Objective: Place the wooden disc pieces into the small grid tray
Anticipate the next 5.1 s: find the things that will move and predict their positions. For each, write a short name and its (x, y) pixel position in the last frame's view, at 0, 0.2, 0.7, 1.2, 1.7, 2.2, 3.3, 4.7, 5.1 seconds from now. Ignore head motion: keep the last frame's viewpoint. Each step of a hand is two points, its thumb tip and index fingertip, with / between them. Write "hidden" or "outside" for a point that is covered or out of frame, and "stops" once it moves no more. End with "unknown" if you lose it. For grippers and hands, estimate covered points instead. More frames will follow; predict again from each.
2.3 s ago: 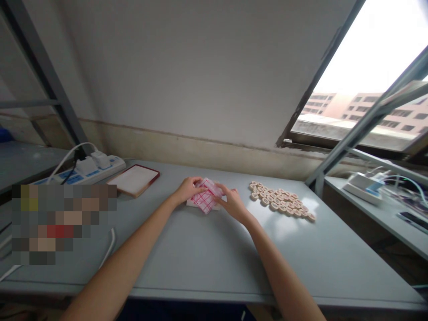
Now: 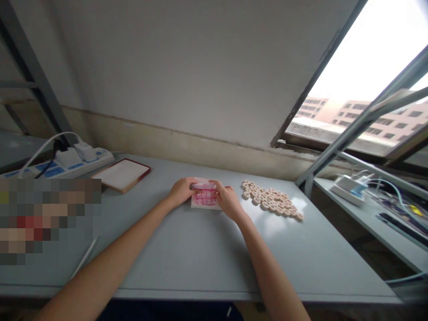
pink grid-printed sheet: (205, 194) (205, 195) (206, 195) (208, 193) (213, 193) (214, 195) (212, 199) (215, 218) (215, 218)
small white square tray: (207, 195) (207, 195) (207, 195) (207, 195) (207, 195) (207, 195) (213, 199) (214, 216) (214, 216)
wooden disc piece: hidden hidden hidden hidden hidden hidden hidden (229, 186) (203, 198)
left hand: (198, 191)/(200, 190) (199, 190)/(197, 189) (201, 190)/(199, 186) (203, 186)/(197, 188) (205, 185)/(199, 182) (202, 190)/(203, 179) (204, 193)/(206, 195) (203, 191)/(203, 191) (204, 189)/(204, 194)
right hand: (218, 194)/(210, 182) (219, 194)/(211, 183) (219, 195)/(215, 194) (221, 196)/(217, 195) (225, 194)/(221, 192) (225, 192)/(225, 186) (223, 196)/(220, 194) (228, 190)/(229, 186) (211, 199)/(207, 188)

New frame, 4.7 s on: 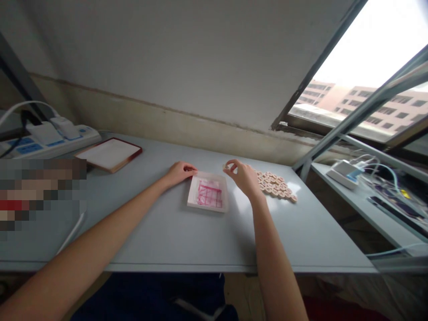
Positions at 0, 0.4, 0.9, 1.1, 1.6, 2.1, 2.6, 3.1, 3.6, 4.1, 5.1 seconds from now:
wooden disc piece: (225, 168) (198, 179) (198, 177) (198, 176) (199, 177) stops
wooden disc piece: hidden hidden hidden (242, 176) (234, 176) (216, 173) (207, 180) stops
wooden disc piece: hidden hidden hidden hidden hidden hidden hidden hidden (230, 176) (222, 183) (214, 182)
left hand: (197, 172)/(198, 173) (199, 170)/(199, 176) (203, 179)/(201, 176) (202, 178)/(201, 175) (206, 179)/(207, 176) (205, 178)/(206, 176) (205, 173)/(206, 175) (196, 161)/(200, 162) (201, 164)/(205, 171) (205, 176)/(208, 169) (203, 179)/(204, 167)
right hand: (224, 172)/(225, 167) (206, 180)/(202, 169) (247, 172)/(249, 173) (242, 174)/(245, 174) (234, 174)/(235, 171) (217, 176)/(217, 171) (211, 184)/(210, 181) (237, 169)/(238, 162) (232, 177)/(232, 175) (224, 188)/(223, 180) (243, 169)/(249, 160)

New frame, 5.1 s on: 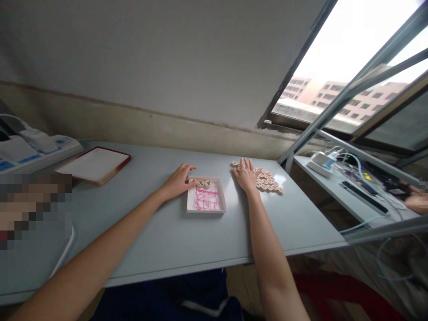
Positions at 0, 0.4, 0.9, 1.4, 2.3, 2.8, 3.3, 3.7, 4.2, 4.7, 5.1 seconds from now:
wooden disc piece: hidden (230, 169) (218, 184) stops
wooden disc piece: hidden hidden hidden hidden (240, 182) (192, 188) stops
wooden disc piece: hidden hidden hidden hidden hidden hidden hidden hidden (238, 178) (232, 180) (199, 187)
left hand: (197, 182)/(197, 170) (194, 177)/(195, 171) (194, 178)/(194, 178) stops
right hand: (234, 168)/(239, 159) (229, 168)/(230, 167) (218, 189)/(216, 185) (215, 184)/(215, 181) (239, 180)/(241, 179) (194, 194)/(191, 185) (201, 190)/(197, 189) (237, 172)/(233, 168) (243, 176)/(240, 177) (233, 178)/(235, 177) (200, 193)/(197, 188)

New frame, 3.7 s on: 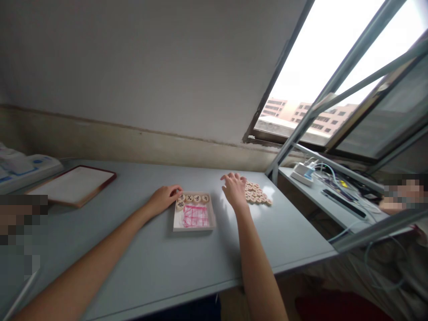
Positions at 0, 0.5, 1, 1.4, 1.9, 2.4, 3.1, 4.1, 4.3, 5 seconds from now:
wooden disc piece: hidden (228, 192) (222, 194) (188, 204) stops
wooden disc piece: hidden hidden hidden hidden hidden hidden (218, 192) (197, 205) stops
right hand: (226, 186)/(221, 182) (232, 189)/(229, 191) (222, 192)/(224, 190) (188, 210)/(186, 204) (195, 208)/(198, 206) (218, 190)/(217, 185) (215, 191)/(218, 190) (213, 182)/(212, 175) (221, 182)/(226, 170) (221, 183)/(219, 181)

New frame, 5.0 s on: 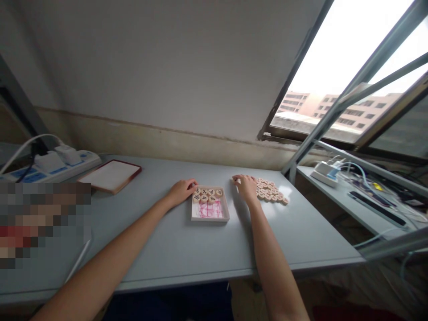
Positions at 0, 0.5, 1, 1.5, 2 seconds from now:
wooden disc piece: (235, 179) (217, 195) (218, 199) stops
right hand: (235, 179)/(233, 177) (219, 199)/(214, 192) (219, 202)/(215, 196) (222, 187)/(221, 183) (240, 181)/(242, 178)

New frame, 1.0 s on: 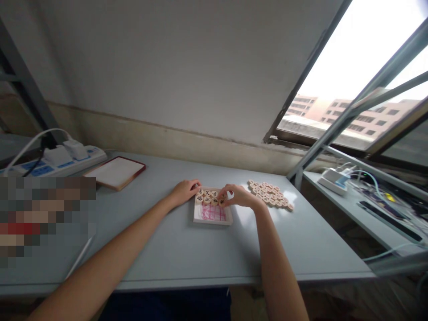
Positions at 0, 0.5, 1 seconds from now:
right hand: (222, 205)/(219, 199) (226, 189)/(225, 186) (245, 184)/(246, 181)

